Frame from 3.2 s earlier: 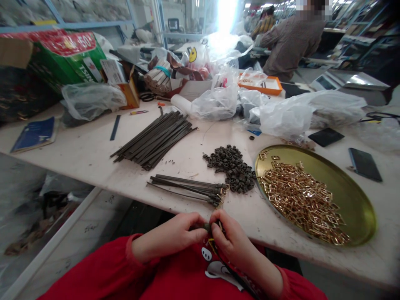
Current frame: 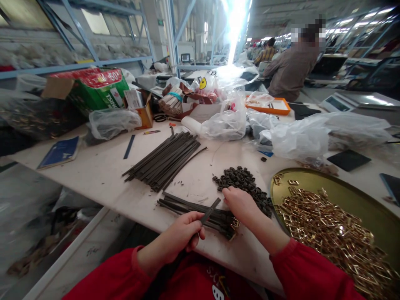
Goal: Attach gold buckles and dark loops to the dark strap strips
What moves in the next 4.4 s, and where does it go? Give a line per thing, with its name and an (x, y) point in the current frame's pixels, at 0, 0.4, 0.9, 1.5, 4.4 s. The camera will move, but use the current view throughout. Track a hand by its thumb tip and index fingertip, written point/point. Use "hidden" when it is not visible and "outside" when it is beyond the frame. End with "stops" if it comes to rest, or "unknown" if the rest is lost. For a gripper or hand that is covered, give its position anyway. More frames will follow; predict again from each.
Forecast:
dark strap strip: (205, 217) (206, 223) (213, 234) (218, 227) (222, 238)
small dark loop: hidden (235, 206) (236, 217) (233, 220) hidden
left hand: (204, 225)/(209, 222) (206, 231)/(213, 228) (213, 241)/(220, 239) (219, 230)/(219, 242) (223, 248)/(219, 255)
right hand: (228, 197)/(225, 198) (235, 206)/(232, 203) (239, 216)/(238, 213) (238, 217)/(237, 217) (270, 240)/(263, 240)

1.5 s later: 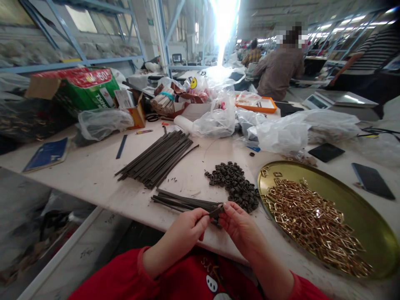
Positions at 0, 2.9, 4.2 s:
dark strap strip: (208, 216) (212, 225) (210, 207)
left hand: (209, 218)/(209, 229) (213, 233)/(209, 240) (223, 208)/(221, 217)
right hand: (225, 205)/(226, 206) (253, 222)/(248, 224) (225, 209)/(224, 213)

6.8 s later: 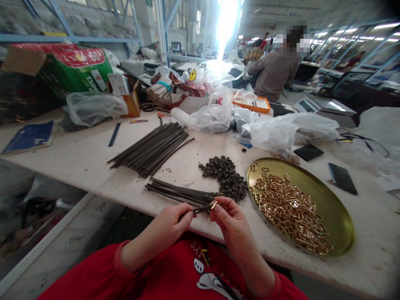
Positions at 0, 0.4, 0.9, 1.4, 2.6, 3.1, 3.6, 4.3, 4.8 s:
dark strap strip: (199, 210) (196, 213) (198, 212) (194, 219) (195, 215) (195, 215) (200, 209) (186, 188) (191, 190)
gold buckle: (214, 207) (203, 211) (201, 216) (198, 219) (201, 213) (202, 214) hidden hidden hidden
left hand: (193, 214)/(196, 224) (200, 215)/(205, 218) (206, 215)/(201, 220) (198, 218)/(193, 223) (202, 217)/(202, 219) (198, 215)/(200, 214) (200, 215)/(210, 207) (193, 187)/(192, 191) (199, 189)/(199, 192)
right hand: (216, 206)/(216, 201) (205, 212)/(205, 205) (204, 212)/(202, 213) (204, 224)/(199, 224) (207, 216)/(201, 219) (211, 218)/(205, 212) (205, 206)/(205, 198) (206, 175)/(203, 176) (206, 187)/(208, 194)

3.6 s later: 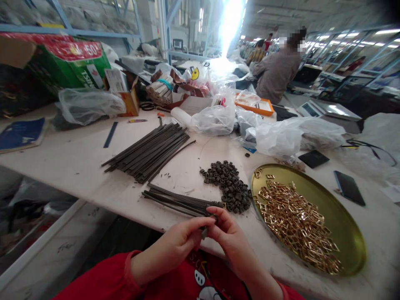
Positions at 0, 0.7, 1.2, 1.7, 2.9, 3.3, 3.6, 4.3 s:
dark strap strip: (203, 225) (187, 200) (193, 202) (200, 212) (204, 236) (206, 248) (205, 246) (197, 248)
gold buckle: hidden hidden hidden hidden (223, 230) (222, 244) (224, 238) (217, 240)
small dark loop: hidden hidden (208, 201) (204, 212) (210, 234) (210, 250) (213, 245) (202, 247)
left hand: (203, 232)/(214, 222) (195, 199)/(193, 202) (202, 202)/(202, 204) (199, 215)/(206, 208) (208, 239)/(208, 239) (212, 254)/(205, 250) (210, 258)/(211, 241) (201, 250)/(194, 271)
right hand: (209, 222)/(208, 211) (208, 182)/(204, 183) (210, 201)/(211, 207) (207, 213)/(204, 212) (214, 231)/(214, 229) (210, 243)/(211, 244) (219, 234)/(218, 238) (207, 238)/(207, 243)

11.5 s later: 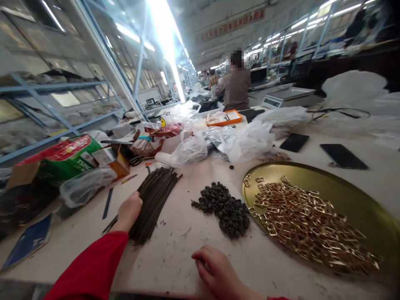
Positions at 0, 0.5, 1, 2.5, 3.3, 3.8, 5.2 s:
dark strap strip: (116, 219) (188, 234) (201, 243) (203, 270) (202, 262) (208, 262) (211, 275)
small dark loop: hidden hidden hidden (225, 246) (218, 248) (216, 252) (219, 264)
left hand: (140, 198)/(140, 198) (180, 235)/(180, 238) (204, 248)/(209, 249) (208, 270)/(217, 264) (199, 264)/(208, 260) (207, 263)/(212, 279) (211, 278)/(219, 273)
right hand: (201, 263)/(193, 263) (232, 226)/(228, 218) (223, 215)/(219, 213) (226, 249)/(231, 248) (222, 249)/(225, 245) (219, 254)/(222, 252) (218, 270)/(219, 266)

